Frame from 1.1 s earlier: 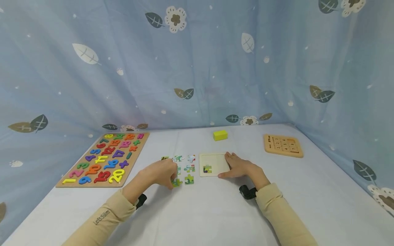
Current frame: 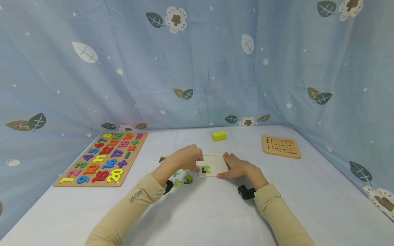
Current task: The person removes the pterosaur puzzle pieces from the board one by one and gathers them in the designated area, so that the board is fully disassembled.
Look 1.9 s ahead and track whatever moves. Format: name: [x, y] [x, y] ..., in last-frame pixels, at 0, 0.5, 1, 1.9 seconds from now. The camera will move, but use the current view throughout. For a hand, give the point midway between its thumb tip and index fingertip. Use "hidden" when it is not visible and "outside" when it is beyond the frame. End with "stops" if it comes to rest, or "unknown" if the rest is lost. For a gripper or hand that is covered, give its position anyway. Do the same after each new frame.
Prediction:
left hand: [196, 172] [207, 171] stops

